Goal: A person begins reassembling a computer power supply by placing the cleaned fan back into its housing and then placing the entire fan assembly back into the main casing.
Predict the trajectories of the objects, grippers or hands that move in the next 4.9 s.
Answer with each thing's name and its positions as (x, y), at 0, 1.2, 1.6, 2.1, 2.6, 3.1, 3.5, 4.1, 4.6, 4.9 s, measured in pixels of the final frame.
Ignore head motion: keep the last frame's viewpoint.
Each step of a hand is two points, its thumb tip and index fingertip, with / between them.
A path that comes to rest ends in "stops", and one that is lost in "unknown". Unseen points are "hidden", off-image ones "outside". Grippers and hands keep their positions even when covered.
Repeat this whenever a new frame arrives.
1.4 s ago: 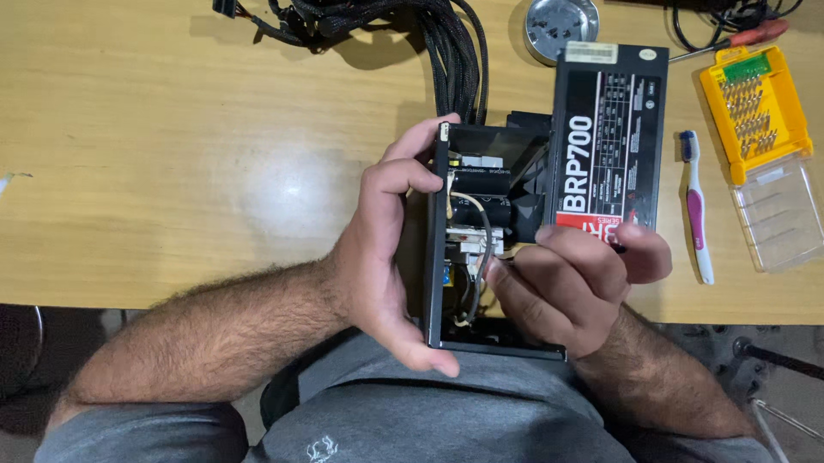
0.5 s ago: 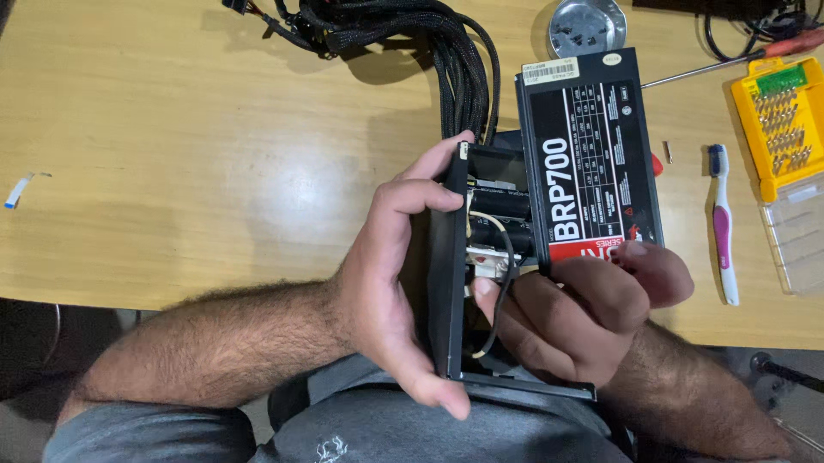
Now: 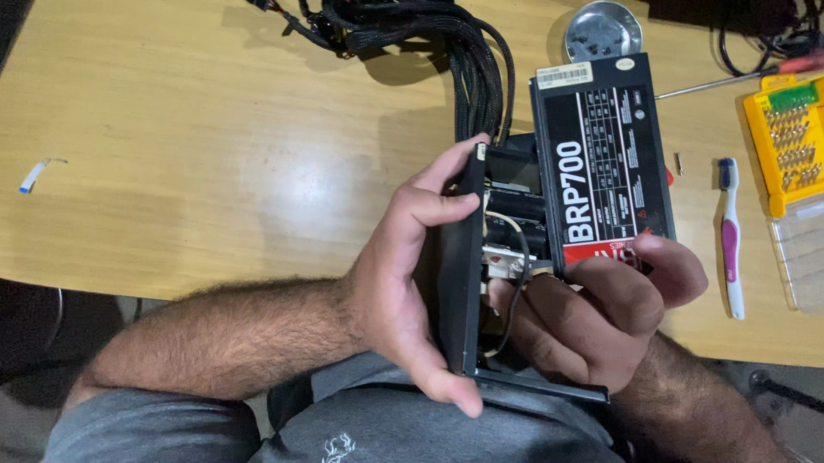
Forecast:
black power supply cover with fan and BRP700 label: (600, 167) (607, 171) (617, 172) (647, 211) (632, 203) (603, 237) (603, 239) (556, 226) (464, 230) (454, 232)
power supply main casing with circuit board and cables: (505, 260) (513, 263) (519, 266) (512, 273) (516, 270) (512, 247) (507, 243) (439, 227) (425, 289) (409, 304)
left hand: (469, 415)/(470, 210) (474, 417)/(480, 215) (475, 419)/(485, 217) (459, 406)/(478, 214) (449, 384)/(474, 216) (458, 360)/(450, 198) (462, 355)/(456, 195) (436, 328)/(445, 127) (421, 329)/(416, 151) (411, 342)/(395, 142)
right hand: (513, 302)/(508, 310) (507, 298)/(518, 298) (533, 321)/(527, 311) (546, 349)/(575, 378) (626, 349)/(763, 133) (577, 349)/(712, 167) (600, 367)/(708, 168) (545, 351)/(616, 133) (446, 324)/(443, 142) (434, 321)/(428, 154)

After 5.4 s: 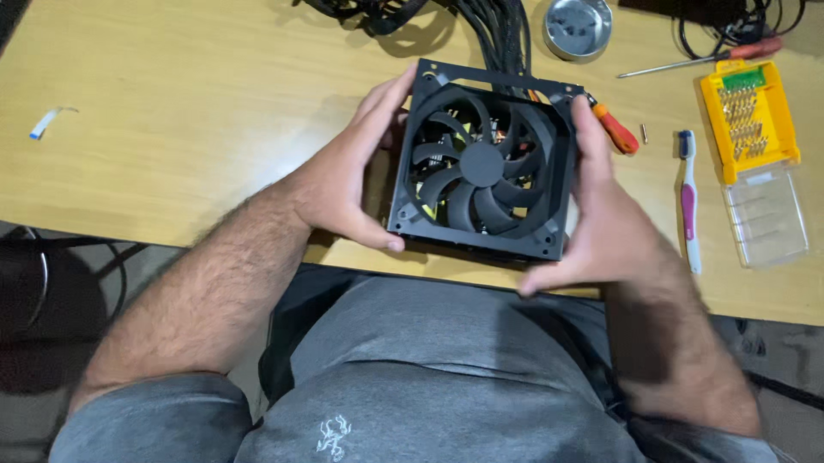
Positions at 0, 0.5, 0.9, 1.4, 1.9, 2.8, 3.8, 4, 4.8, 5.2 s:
black power supply cover with fan and BRP700 label: (483, 163) (480, 164) (487, 167) (493, 168) (473, 168) (495, 177) (506, 179) stops
power supply main casing with circuit board and cables: (470, 247) (472, 193) (479, 195) (488, 189) (469, 190) (484, 196) (499, 196) stops
left hand: (410, 257)/(410, 75) (402, 256)/(409, 76) (403, 259)/(433, 113) (386, 260)/(425, 102) (405, 182)/(406, 116) (433, 194)/(429, 133) (440, 194)/(431, 118) (441, 193)/(437, 115) (449, 195)/(437, 118) (440, 191)/(440, 111)
right hand: (535, 295)/(588, 107) (520, 277)/(552, 150) (536, 281)/(558, 165) (547, 289)/(582, 139) (540, 201)/(546, 136) (571, 207)/(562, 119) (573, 199)/(565, 127) (577, 198)/(567, 127) (607, 292)/(553, 157) (567, 300)/(563, 160)

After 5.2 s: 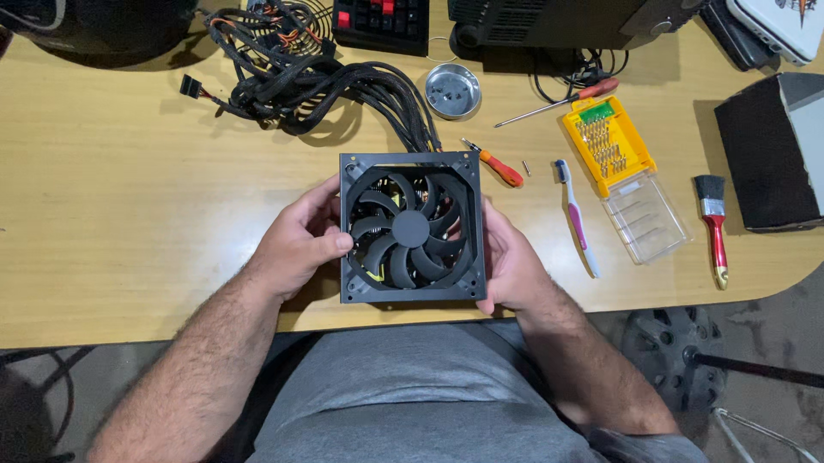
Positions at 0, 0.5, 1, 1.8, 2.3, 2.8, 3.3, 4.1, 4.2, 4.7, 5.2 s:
left hand: (354, 249)/(349, 179) (361, 249)/(356, 184) (363, 225)/(356, 179) (365, 220)/(364, 185) (377, 220)/(383, 191) (375, 215)/(362, 192) (365, 208)/(355, 214) (362, 239)/(357, 226) (366, 243)/(357, 225) (370, 247)/(359, 235) (326, 299)/(314, 275)
right hand: (476, 324)/(457, 204) (467, 316)/(476, 206) (453, 308)/(483, 190) (494, 320)/(467, 190) (506, 292)/(476, 198) (460, 275)/(455, 204) (464, 268)/(449, 225) (452, 278)/(454, 226) (454, 278)/(453, 227) (453, 277)/(453, 213) (465, 287)/(461, 220)

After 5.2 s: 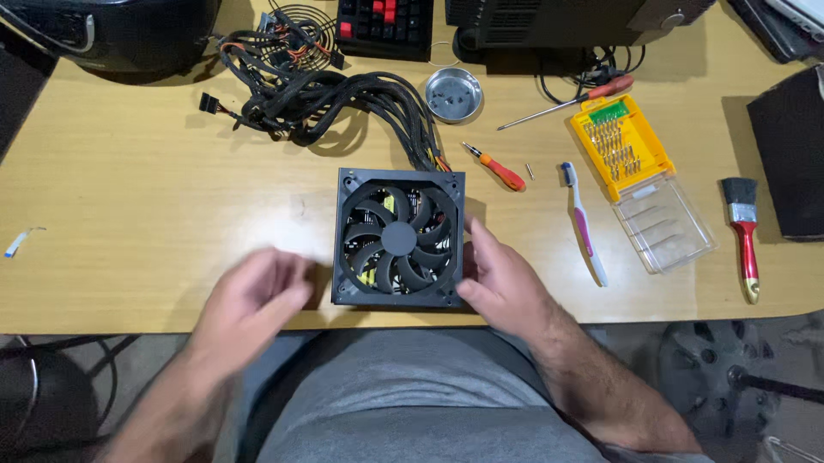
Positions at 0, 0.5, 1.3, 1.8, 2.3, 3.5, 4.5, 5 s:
left hand: (312, 299)/(305, 276) (256, 350)/(248, 327) (271, 334)/(263, 313) (285, 320)/(277, 299) (288, 318)/(279, 293) (337, 338)/(330, 176) (347, 334)/(351, 188) (326, 329)/(357, 204)
right hand: (446, 290)/(451, 223) (476, 297)/(473, 224) (476, 298)/(472, 228) (474, 298)/(471, 229) (477, 295)/(473, 225) (451, 330)/(444, 195) (448, 333)/(442, 204) (479, 270)/(469, 188)

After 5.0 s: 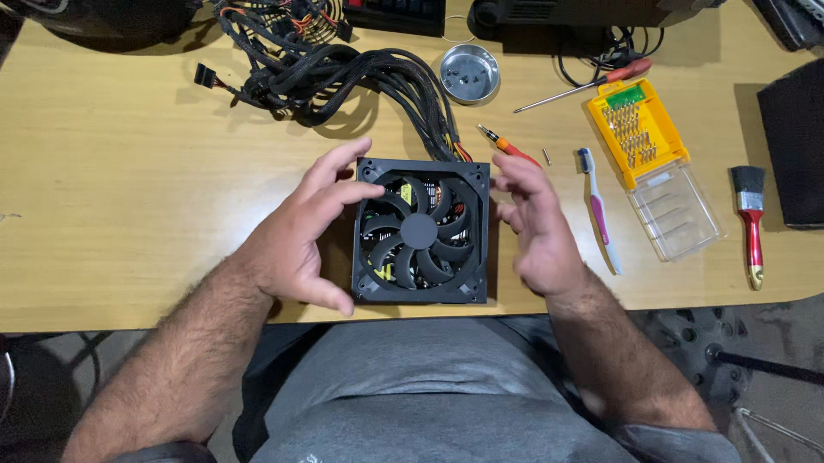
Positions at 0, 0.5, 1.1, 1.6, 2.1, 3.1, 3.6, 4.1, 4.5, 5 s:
black power supply cover with fan and BRP700 label: (418, 231) (419, 232) (422, 236) (422, 234) (421, 234) (420, 233) (423, 234) (423, 233) (467, 228) (455, 224)
power supply main casing with circuit board and cables: (418, 243) (419, 243) (422, 247) (422, 246) (421, 245) (420, 244) (416, 244) (402, 243) (421, 242) (404, 235)
left hand: (355, 326)/(386, 193) (375, 327)/(395, 209) (374, 330)/(394, 200) (372, 325)/(390, 187) (372, 330)/(382, 180) (369, 324)/(379, 179) (374, 325)/(383, 189) (398, 324)/(419, 167) (443, 345)/(452, 142) (425, 341)/(402, 139)
right hand: (512, 264)/(498, 177) (477, 224)/(470, 181) (480, 209)/(477, 179) (486, 216)/(486, 172) (483, 242)/(486, 176) (456, 330)/(474, 197) (458, 325)/(485, 191) (447, 316)/(472, 194) (454, 327)/(458, 203) (507, 344)/(500, 157)

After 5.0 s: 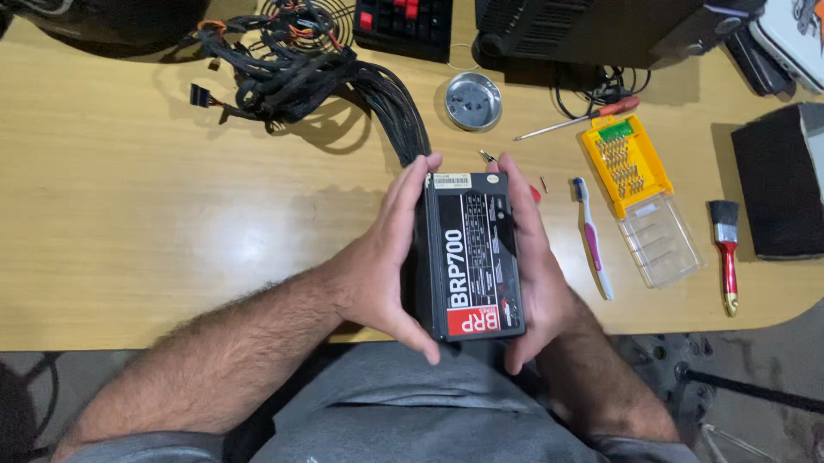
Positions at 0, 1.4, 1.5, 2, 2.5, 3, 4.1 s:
black power supply cover with fan and BRP700 label: (474, 255) (469, 258) (466, 257) (444, 258) (389, 260) (359, 242) (435, 265)
power supply main casing with circuit board and cables: (422, 264) (422, 272) (420, 276) (392, 274) (383, 269) (366, 272) (480, 291)
left hand: (436, 368)/(421, 167) (456, 377)/(434, 201) (453, 379)/(432, 199) (427, 360)/(429, 223) (348, 343)/(310, 207) (299, 280)/(323, 230) (382, 331)/(379, 202)
right hand: (520, 374)/(518, 192) (491, 381)/(449, 249) (500, 380)/(454, 254) (482, 378)/(499, 210) (418, 355)/(452, 221) (430, 359)/(445, 247) (448, 371)/(478, 236)

